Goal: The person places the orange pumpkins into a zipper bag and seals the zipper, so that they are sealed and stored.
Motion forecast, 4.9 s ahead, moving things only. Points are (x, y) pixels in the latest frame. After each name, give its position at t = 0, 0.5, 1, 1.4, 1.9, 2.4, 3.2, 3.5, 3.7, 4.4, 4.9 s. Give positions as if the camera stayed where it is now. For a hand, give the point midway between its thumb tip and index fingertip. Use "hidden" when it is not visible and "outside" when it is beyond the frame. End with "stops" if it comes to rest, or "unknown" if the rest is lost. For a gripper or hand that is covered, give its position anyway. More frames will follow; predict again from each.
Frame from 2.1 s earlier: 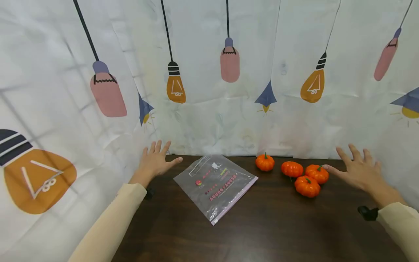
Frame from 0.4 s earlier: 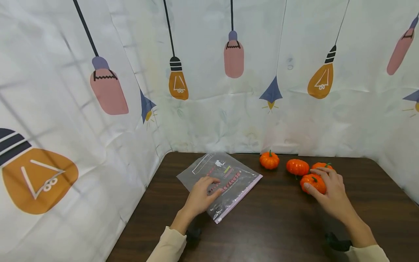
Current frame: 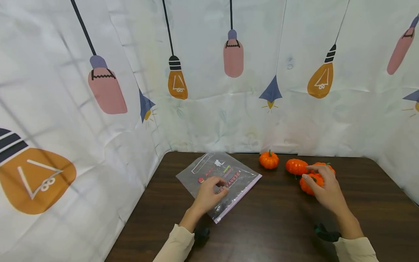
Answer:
clear plastic zipper bag: (219, 183) (219, 183) (219, 182) (219, 182) (220, 182) (221, 177) (219, 176) (219, 176) (218, 176) (218, 172) (220, 171)
small orange pumpkin: (312, 184) (312, 184) (312, 184) (312, 184) (312, 184) (312, 184) (310, 183) (310, 183) (310, 183) (310, 178) (306, 177)
left hand: (221, 190) (229, 206) (225, 206) (222, 209) (220, 211) (218, 196) (215, 191) (212, 192) (211, 192) (209, 186) (210, 185)
right hand: (302, 174) (303, 176) (305, 178) (307, 179) (310, 181) (310, 181) (308, 182) (308, 183) (308, 183) (307, 176) (303, 175)

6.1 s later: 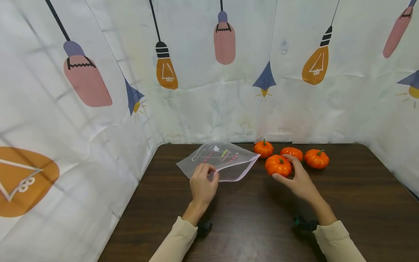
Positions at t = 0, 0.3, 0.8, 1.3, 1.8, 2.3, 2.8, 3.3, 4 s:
clear plastic zipper bag: (217, 162) (218, 161) (219, 162) (219, 162) (221, 163) (220, 163) (219, 164) (225, 164) (235, 161)
small orange pumpkin: (278, 167) (270, 169) (259, 176) (251, 181) (247, 179) (245, 174) (243, 172) (243, 170) (251, 165)
left hand: (208, 173) (210, 173) (212, 174) (214, 175) (218, 176) (219, 176) (218, 175) (221, 176) (222, 178)
right hand: (274, 166) (266, 168) (254, 175) (247, 180) (242, 178) (239, 172) (237, 173) (238, 170) (245, 165)

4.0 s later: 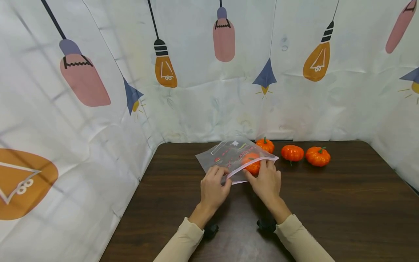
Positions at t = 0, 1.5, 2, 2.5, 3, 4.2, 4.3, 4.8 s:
small orange pumpkin: (252, 164) (242, 165) stops
right hand: (246, 164) (242, 174) (255, 176) (288, 155) (315, 152) stops

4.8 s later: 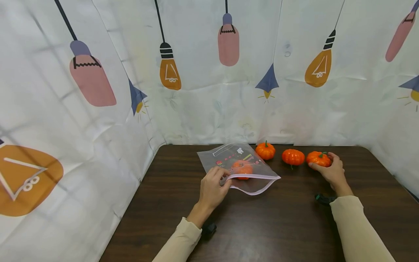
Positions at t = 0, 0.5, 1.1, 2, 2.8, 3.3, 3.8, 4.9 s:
small orange pumpkin: (319, 161) (319, 161) (320, 161) (324, 163) (325, 160) (321, 156) (317, 152) (291, 156)
right hand: (318, 158) (316, 160) (319, 160) (324, 163) (325, 160) (321, 155) (318, 151) (291, 156)

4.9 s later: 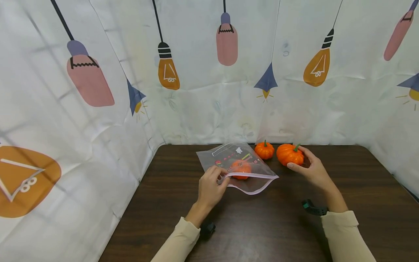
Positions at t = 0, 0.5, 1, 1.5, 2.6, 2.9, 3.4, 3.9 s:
small orange pumpkin: (290, 156) (273, 162) (257, 171) (254, 181) (248, 191) (250, 182) (248, 181) (246, 182)
right hand: (290, 155) (271, 163) (255, 171) (252, 182) (244, 190) (246, 182) (242, 181) (238, 183)

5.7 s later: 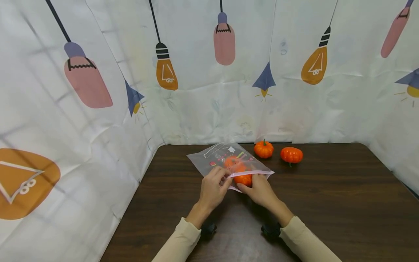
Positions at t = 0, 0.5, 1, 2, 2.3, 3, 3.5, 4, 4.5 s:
small orange pumpkin: (244, 176) (244, 167) (241, 162) (244, 166) stops
left hand: (225, 178) (224, 178) (224, 177) (223, 178) (223, 178) (222, 180) (218, 179) stops
right hand: (238, 176) (236, 167) (238, 164) (253, 183) (256, 177) (258, 172) (257, 173) (264, 170) (288, 155)

